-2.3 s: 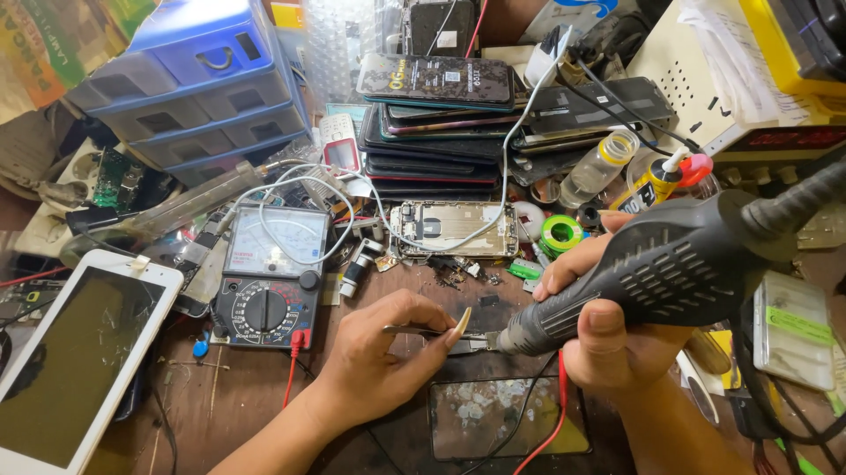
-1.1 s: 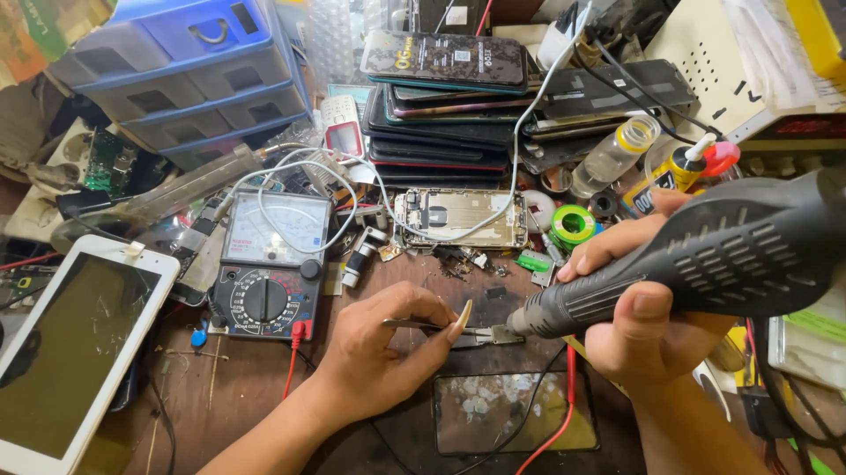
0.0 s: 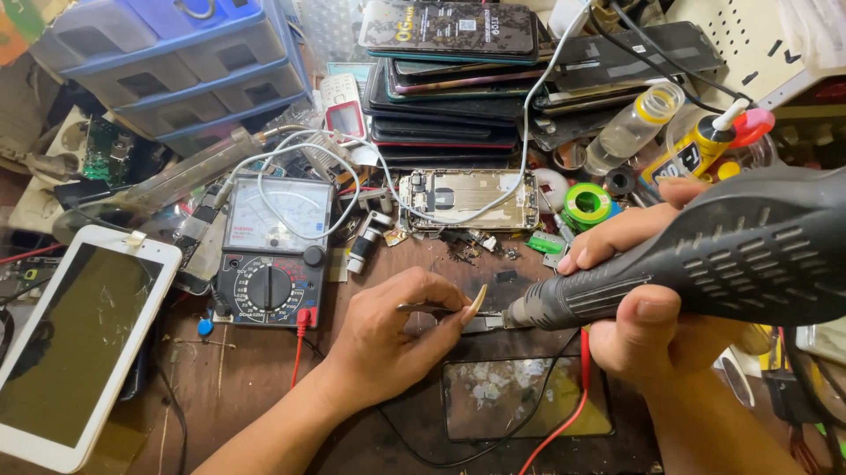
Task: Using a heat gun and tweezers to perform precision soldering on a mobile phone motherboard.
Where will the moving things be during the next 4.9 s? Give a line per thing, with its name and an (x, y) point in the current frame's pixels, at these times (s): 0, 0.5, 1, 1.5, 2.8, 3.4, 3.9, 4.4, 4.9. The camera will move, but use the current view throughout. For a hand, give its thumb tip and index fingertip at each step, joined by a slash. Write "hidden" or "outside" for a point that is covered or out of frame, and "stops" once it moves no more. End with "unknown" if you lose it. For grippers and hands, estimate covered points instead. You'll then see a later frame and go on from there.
black hot air gun: (698, 257) (718, 233) (719, 230) (714, 241) (706, 247) stops
right hand: (643, 283)/(639, 245) (668, 261)/(644, 231) (671, 254)/(630, 243) (653, 278)/(638, 241) (657, 275)/(652, 222) (648, 278)/(645, 225) (653, 278)/(652, 219) (658, 279)/(665, 215) (651, 282)/(656, 216)

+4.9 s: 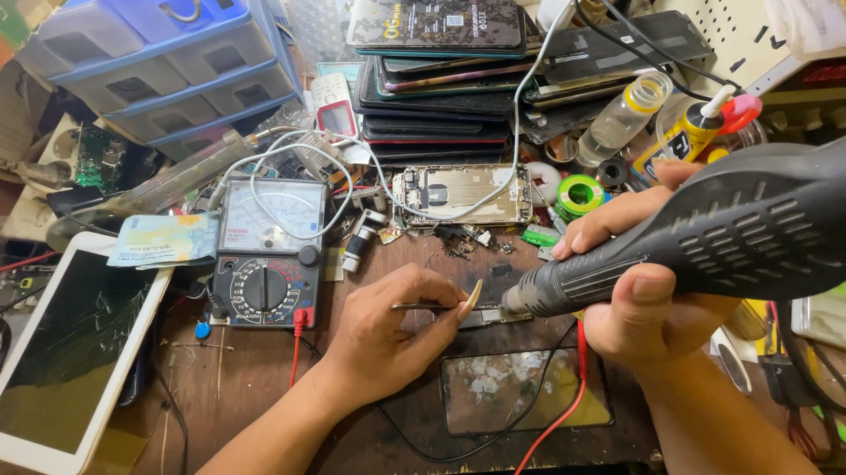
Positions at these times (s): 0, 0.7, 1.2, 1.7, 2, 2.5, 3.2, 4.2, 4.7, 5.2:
black hot air gun: (694, 234) (692, 232) (695, 218) (698, 206) (696, 209) (702, 209) (686, 228) (690, 212) (691, 229) (706, 210)
right hand: (641, 269)/(647, 204) (630, 268)/(639, 220) (640, 248)/(628, 211) (654, 234)/(681, 175) (661, 232)/(648, 202) (662, 235)/(647, 205) (648, 255)/(643, 206) (654, 236)/(629, 218) (640, 264)/(625, 228) (662, 235)/(638, 202)

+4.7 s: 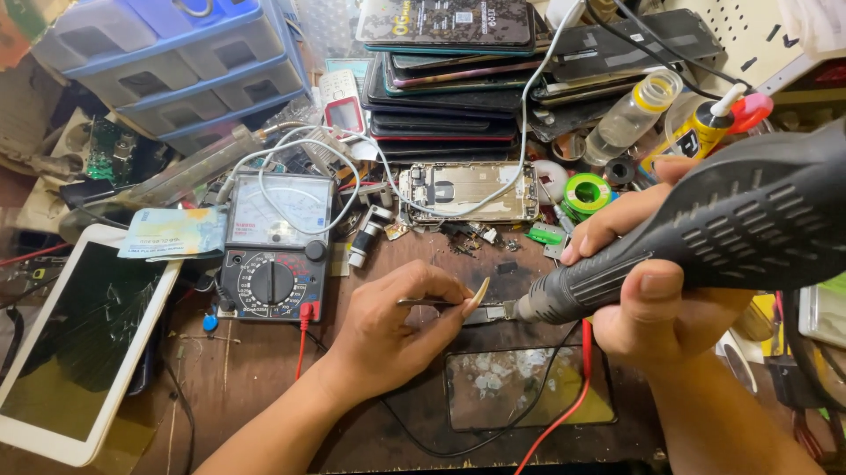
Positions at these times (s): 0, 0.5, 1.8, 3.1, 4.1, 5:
black hot air gun: (698, 228) (714, 210) (695, 237) (706, 209) (697, 207) (707, 212)
metal tweezers: (448, 303) (447, 303) (448, 303) (452, 305) (446, 301) (429, 295)
left hand: (467, 304)/(459, 302) (466, 303)/(458, 301) (467, 304)/(459, 302) (469, 308)/(463, 303) (468, 301)/(460, 299) (459, 291)/(446, 288)
right hand: (646, 263)/(631, 228) (669, 234)/(645, 201) (645, 269)/(645, 219) (662, 241)/(653, 184) (655, 227)/(624, 244) (661, 240)/(635, 214)

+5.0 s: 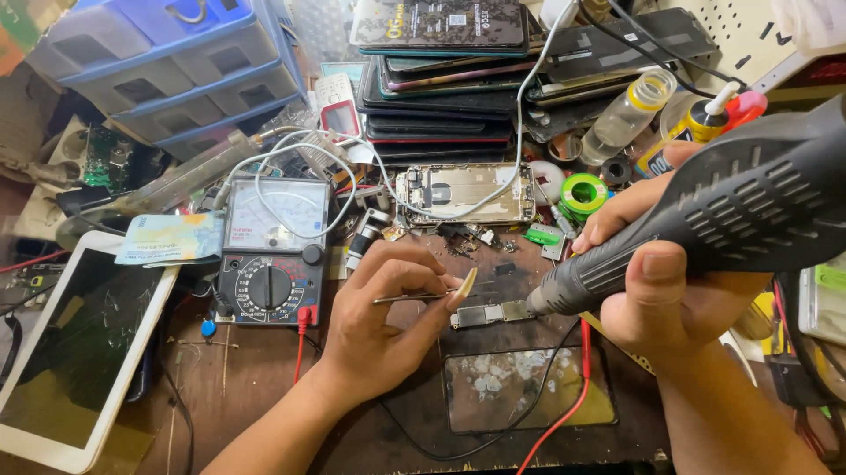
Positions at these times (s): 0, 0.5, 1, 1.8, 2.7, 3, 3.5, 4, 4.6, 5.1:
black hot air gun: (701, 211) (693, 232) (693, 209) (691, 227) (697, 204) (690, 217) (679, 229) stops
metal tweezers: (426, 297) (434, 296) (440, 303) (444, 303) (440, 302) (441, 302) stops
left hand: (456, 293)/(442, 291) (462, 293)/(446, 297) (466, 302)/(453, 303) stops
right hand: (654, 240)/(630, 214) (643, 267)/(627, 231) (645, 243)/(641, 215) (648, 255)/(644, 206) (653, 235)/(669, 177) (649, 246)/(644, 202) (637, 258)/(648, 199) (650, 251)/(641, 204) (646, 255)/(652, 200) (649, 253)/(630, 214)

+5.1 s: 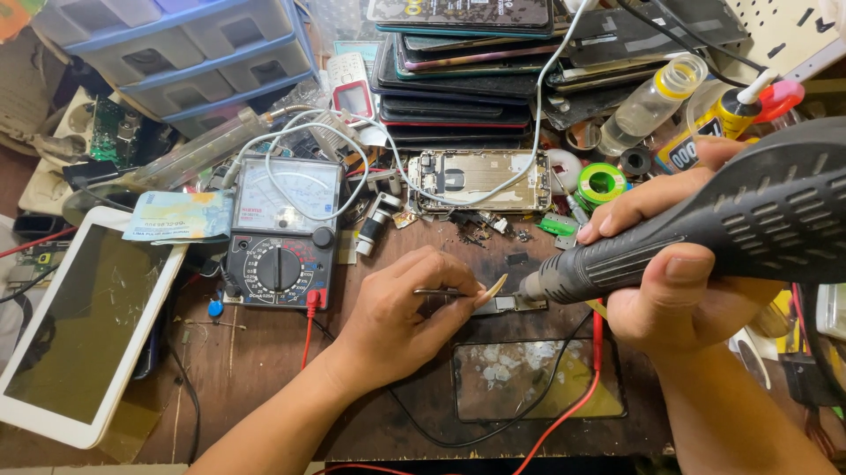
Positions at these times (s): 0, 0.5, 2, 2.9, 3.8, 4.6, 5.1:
black hot air gun: (707, 222) (706, 223) (730, 201) (734, 189) (718, 207) (712, 227) (729, 210)
right hand: (680, 245)/(655, 205) (675, 248)/(668, 194) (684, 229)/(673, 176) (689, 222)/(718, 140) (662, 234)/(695, 162) (651, 256)/(617, 237) (666, 247)/(668, 197)

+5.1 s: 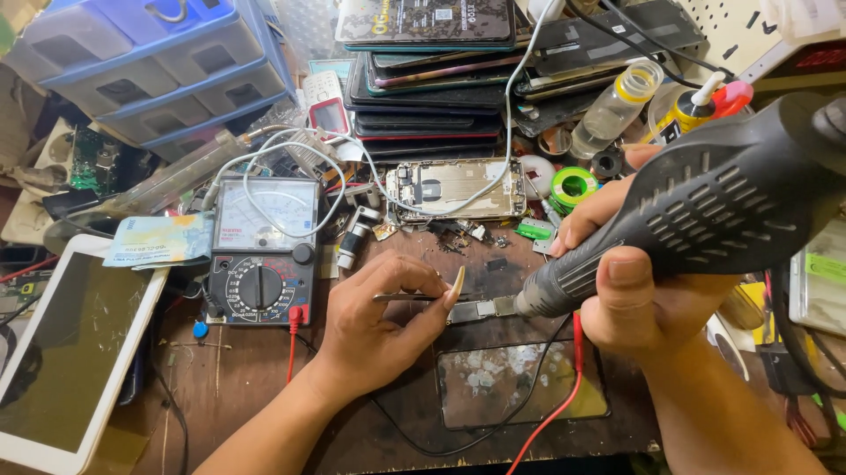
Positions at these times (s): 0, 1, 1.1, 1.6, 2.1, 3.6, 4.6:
black hot air gun: (677, 211) (688, 193) (683, 191) (676, 211) (689, 197) (688, 191) (675, 217)
right hand: (618, 250)/(624, 201) (638, 226)/(654, 156) (637, 222)/(680, 142) (632, 238)/(638, 184) (641, 228)/(671, 156) (625, 229)/(609, 203) (622, 249)/(618, 202)

